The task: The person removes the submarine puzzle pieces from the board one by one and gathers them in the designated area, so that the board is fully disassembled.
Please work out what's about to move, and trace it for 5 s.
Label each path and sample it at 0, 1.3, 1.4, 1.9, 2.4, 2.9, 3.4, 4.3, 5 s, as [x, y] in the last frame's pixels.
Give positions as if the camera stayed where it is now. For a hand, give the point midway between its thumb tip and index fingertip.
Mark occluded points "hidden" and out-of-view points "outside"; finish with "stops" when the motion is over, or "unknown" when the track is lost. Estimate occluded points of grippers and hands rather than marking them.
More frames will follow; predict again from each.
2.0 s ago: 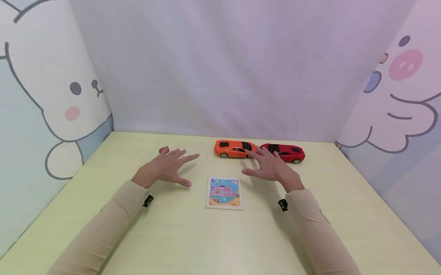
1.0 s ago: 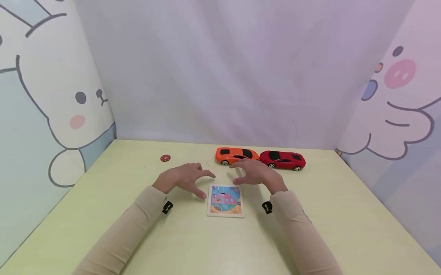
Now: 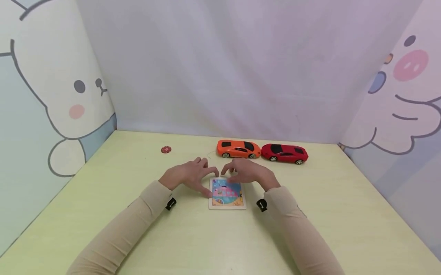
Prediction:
blue corner puzzle piece with purple marking: [218, 183] [218, 181] [218, 181] [218, 180] [219, 181] [219, 179] [219, 179] [219, 180] [231, 176]
right hand: [225, 182] [222, 182] [222, 182] [222, 182] [222, 182] [222, 181] [221, 181] [220, 180] [233, 174]

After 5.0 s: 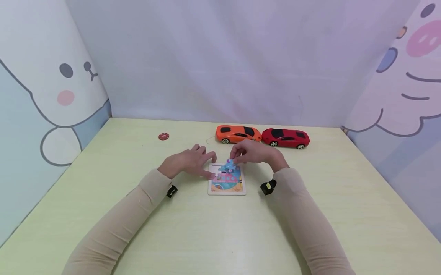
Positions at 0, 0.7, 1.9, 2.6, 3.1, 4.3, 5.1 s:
blue corner puzzle piece with purple marking: [230, 165] [249, 164] [257, 166] stops
right hand: [233, 162] [251, 161] [260, 162] [254, 161] [242, 164] [230, 172] [229, 171]

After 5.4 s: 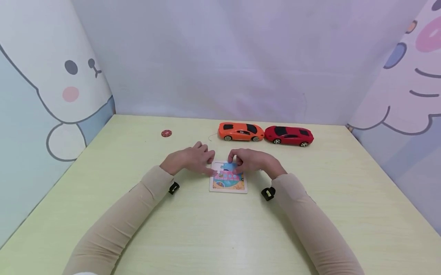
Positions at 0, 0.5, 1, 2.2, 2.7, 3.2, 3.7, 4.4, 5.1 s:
light blue edge puzzle piece: [228, 166] [229, 166] [228, 165] [237, 156] [252, 151] [260, 152] [269, 154] [272, 159] [274, 163]
right hand: [232, 169] [231, 168] [231, 168] [240, 156] [255, 151] [264, 151] [274, 154] [277, 158] [279, 162]

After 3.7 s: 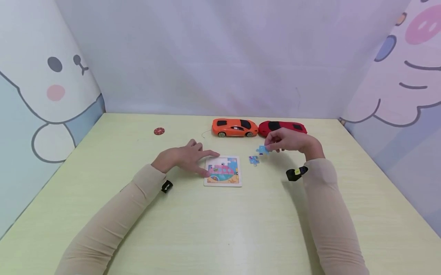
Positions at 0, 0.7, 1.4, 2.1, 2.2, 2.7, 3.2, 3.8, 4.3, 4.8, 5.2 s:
light blue edge puzzle piece: [263, 150] [266, 155] [269, 159] stops
right hand: [268, 149] [271, 153] [273, 157] [274, 157] [273, 156] [267, 156] [256, 157] [247, 159] [241, 162] [238, 162] [236, 162]

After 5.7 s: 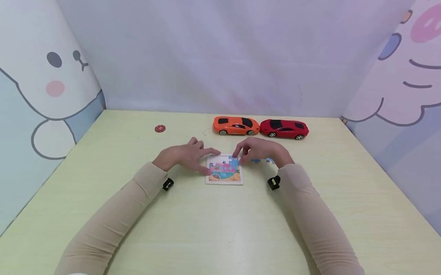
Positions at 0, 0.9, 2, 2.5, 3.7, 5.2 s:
light blue corner puzzle piece: [234, 160] [234, 161] [233, 160] [234, 159] [242, 158] [270, 157]
right hand: [236, 161] [236, 162] [236, 161] [237, 157] [245, 156] [274, 156]

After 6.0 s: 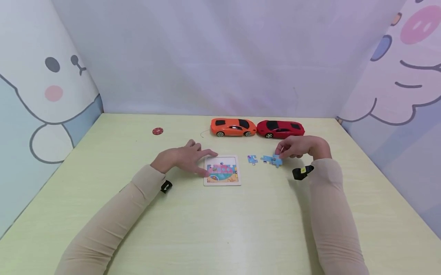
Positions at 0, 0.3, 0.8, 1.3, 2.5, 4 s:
right hand: [281, 158] [282, 158] [284, 158] [285, 158] [275, 152] [247, 154]

